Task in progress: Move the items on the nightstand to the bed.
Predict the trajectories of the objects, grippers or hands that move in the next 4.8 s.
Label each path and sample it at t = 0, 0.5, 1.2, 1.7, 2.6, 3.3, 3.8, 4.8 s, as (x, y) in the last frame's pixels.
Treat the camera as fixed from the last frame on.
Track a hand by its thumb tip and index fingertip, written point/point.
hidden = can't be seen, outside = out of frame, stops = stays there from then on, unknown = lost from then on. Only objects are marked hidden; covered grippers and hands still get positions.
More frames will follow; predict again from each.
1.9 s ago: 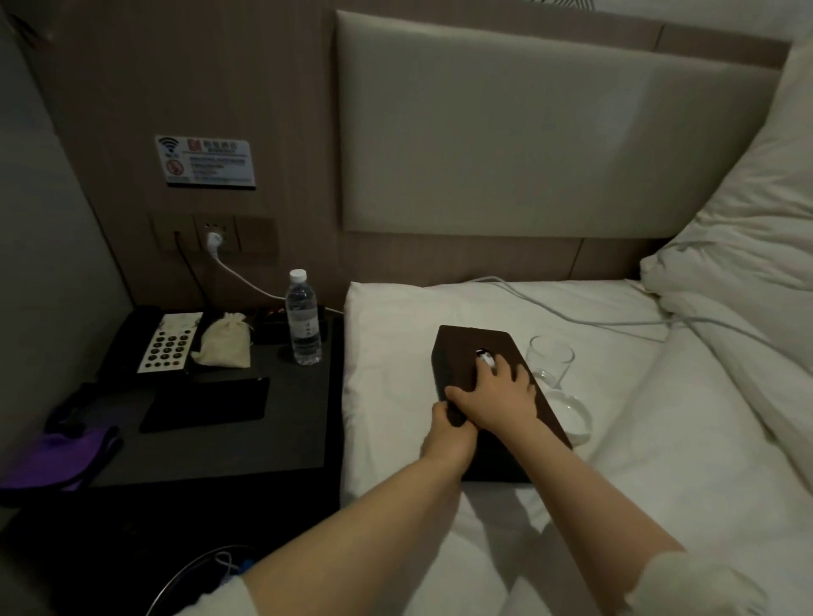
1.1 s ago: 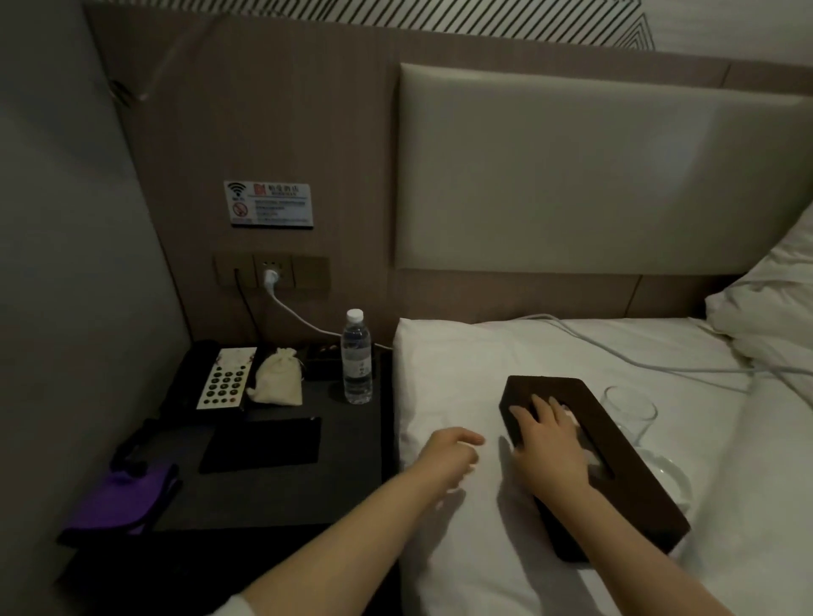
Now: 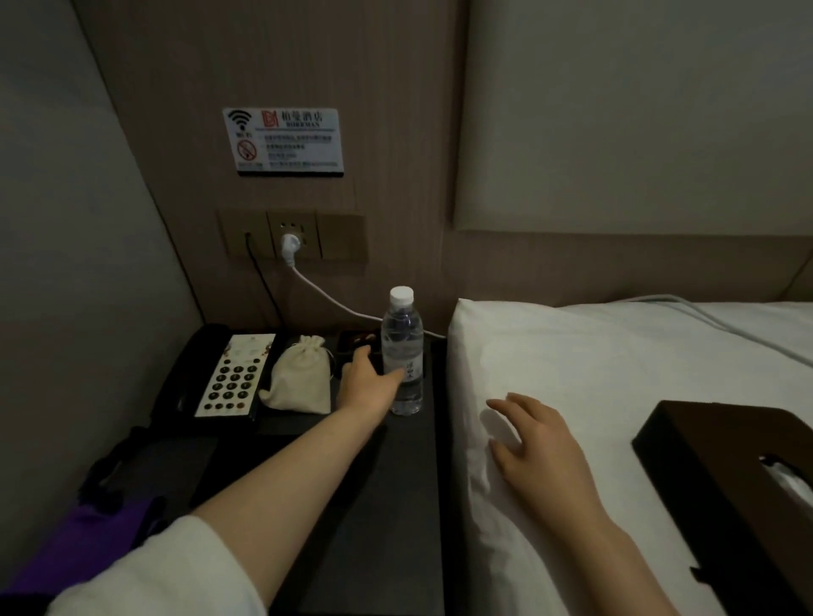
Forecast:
clear plastic water bottle: (403, 352) (399, 350) (568, 292) (609, 340) (655, 394) stops
black organizer box with sachets: (360, 348) (360, 348) (360, 348) (360, 348) (360, 348) (387, 355) (387, 357) (434, 308)
left hand: (403, 367)/(367, 344) (425, 365)/(388, 342) (575, 324)/(559, 254) unknown
right hand: (493, 437)/(490, 394) (481, 449)/(474, 399) (485, 442)/(472, 398) unknown

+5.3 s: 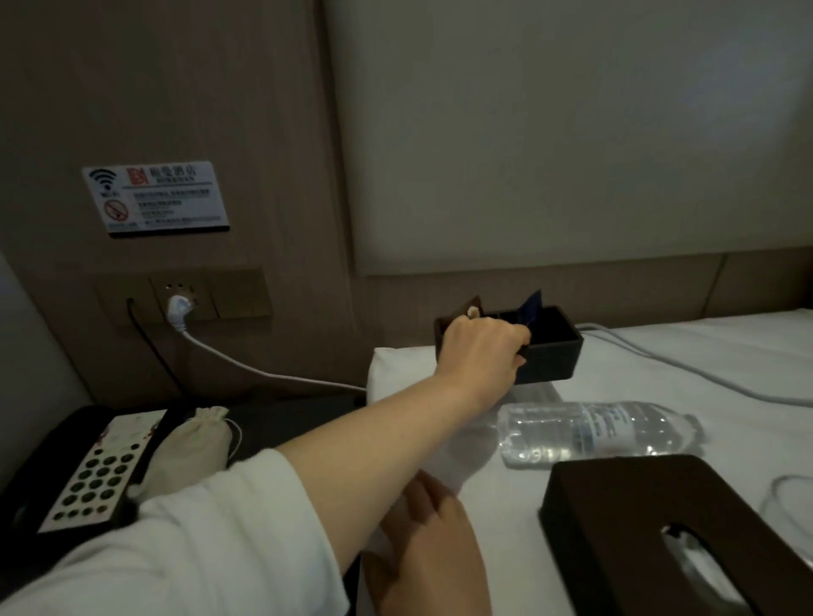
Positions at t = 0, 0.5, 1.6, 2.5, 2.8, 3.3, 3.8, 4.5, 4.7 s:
cream drawstring pouch: (188, 455) (188, 455) (188, 455) (202, 451) (202, 450) (198, 429) (167, 385) (467, 525) (484, 556)

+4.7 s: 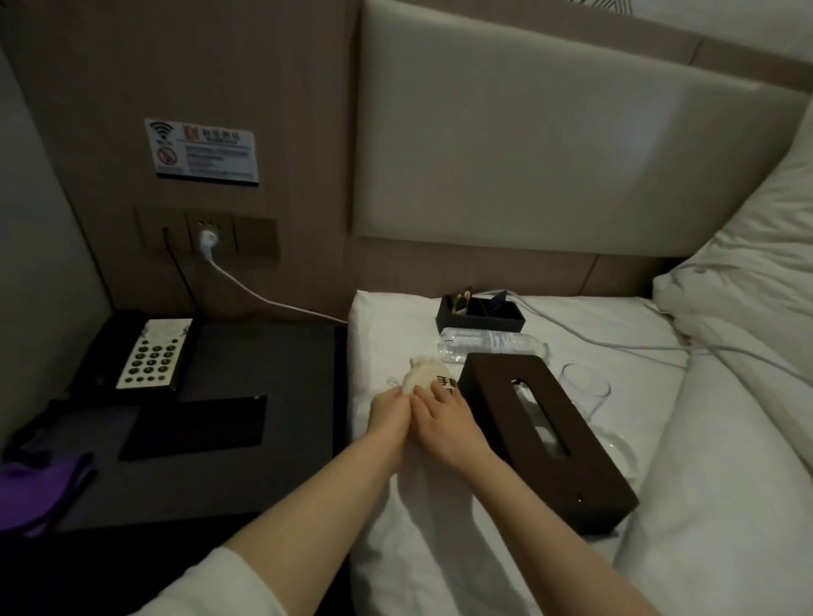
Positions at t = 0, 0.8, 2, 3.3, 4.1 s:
cream drawstring pouch: (429, 381) (439, 386) (441, 394) stops
black telephone with white keypad: (140, 356) (140, 356) (140, 356) (150, 352) (153, 312)
left hand: (411, 396)/(421, 397) (418, 386)/(429, 392) (106, 344)/(114, 331) (118, 329)/(108, 350) (109, 291)/(138, 314)
right hand: (416, 402)/(413, 387) (418, 418)/(418, 387) (157, 350)/(182, 359) (179, 370)/(176, 363) (207, 331)/(185, 323)

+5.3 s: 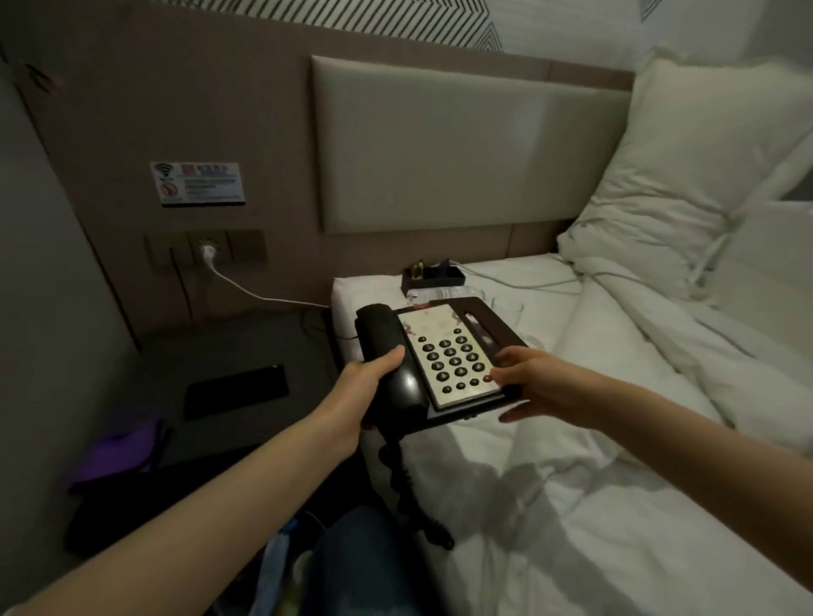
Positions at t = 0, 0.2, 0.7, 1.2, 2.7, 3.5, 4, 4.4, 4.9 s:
black telephone with white keypad: (432, 361) (464, 406) (472, 438) (525, 450) (517, 445) (447, 442) (470, 441) (475, 438) (465, 391)
white duvet: (648, 445) (648, 445) (648, 445) (648, 445) (660, 446) (654, 448) (662, 445) (650, 440) (613, 386)
left hand: (407, 348)/(409, 359) (437, 385)/(422, 390) (452, 429)/(426, 425) (503, 443)/(464, 447) (494, 439)/(482, 451) (424, 431)/(411, 423) (460, 441)/(430, 424) (479, 433)/(421, 445) (418, 419)/(424, 446)
right hand: (488, 379)/(483, 368) (524, 433)/(511, 424) (511, 442)/(507, 449) (541, 427)/(553, 460) (532, 389)/(544, 402) (570, 439)/(577, 439) (587, 444)/(597, 443) (522, 406)/(528, 408) (438, 368)/(438, 370)

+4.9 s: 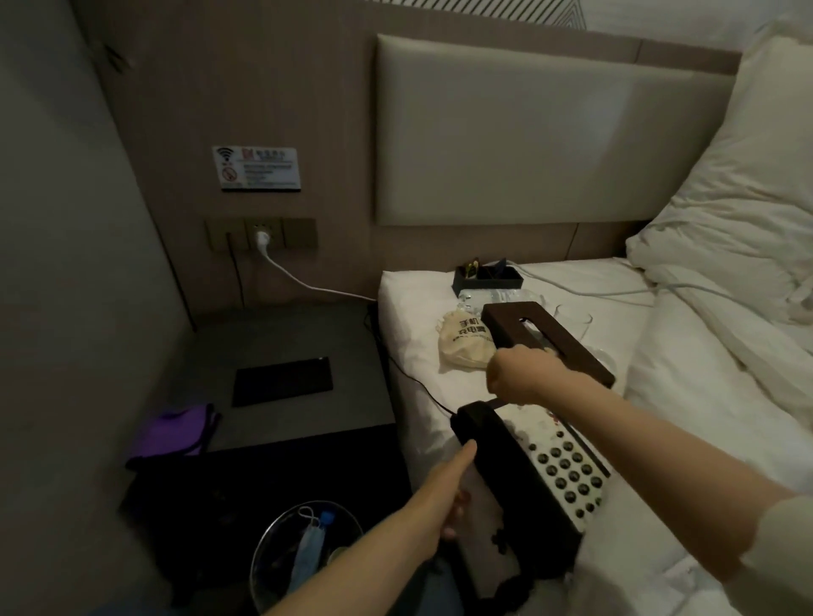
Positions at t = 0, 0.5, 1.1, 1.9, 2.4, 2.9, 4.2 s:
flat black rectangular tray: (282, 380) (282, 380) (275, 376) (272, 354) (368, 288) (420, 283) (424, 292)
left hand: (472, 437)/(475, 466) (269, 342)/(286, 364) (225, 369)/(215, 383) (217, 362)/(219, 360) (312, 294)/(324, 304) (395, 288)/(405, 298) (248, 321)/(254, 319)
right hand: (495, 381)/(493, 383) (341, 363)/(342, 362) (314, 370)/(324, 372) (321, 359)/(320, 365) (394, 317)/(390, 313) (422, 306)/(425, 301) (335, 302)/(336, 283)

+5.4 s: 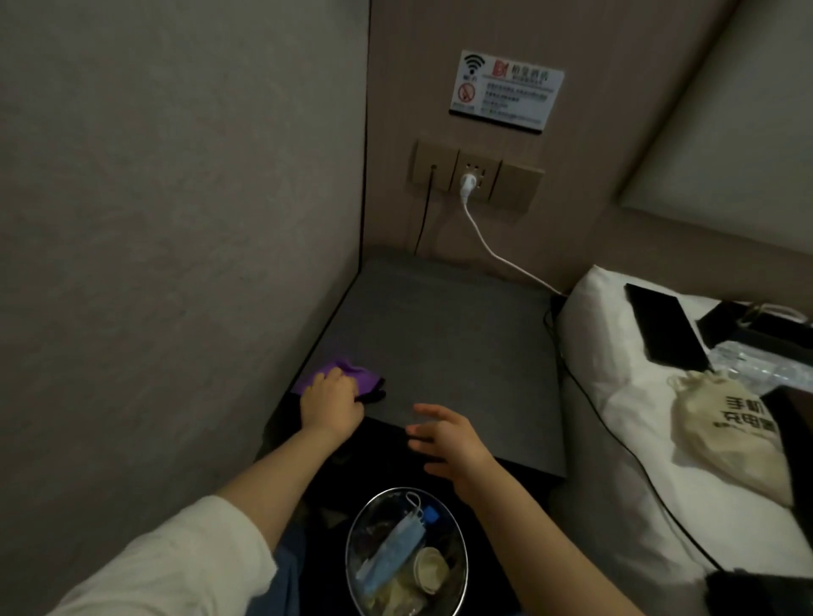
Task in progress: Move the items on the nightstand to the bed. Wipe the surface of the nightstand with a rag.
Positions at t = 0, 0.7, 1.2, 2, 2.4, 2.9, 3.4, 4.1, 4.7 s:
purple rag with black trim: (346, 380) (490, 385) (453, 444) (497, 408) (491, 396) (487, 357) (436, 351) (383, 380) (381, 379)
left hand: (355, 398)/(351, 393) (483, 390)/(508, 377) (469, 432)/(472, 414) (363, 398)/(321, 341) (326, 396)/(342, 389) (392, 289)/(419, 293) (343, 295)/(359, 300) (327, 334)/(310, 311) (368, 385)/(361, 357)
right hand: (414, 430)/(410, 409) (491, 392)/(463, 375) (487, 467)/(433, 441) (663, 440)/(636, 362) (658, 421)/(626, 318) (584, 322)/(551, 336) (530, 338)/(530, 342) (448, 362)/(462, 353) (385, 399)/(403, 367)

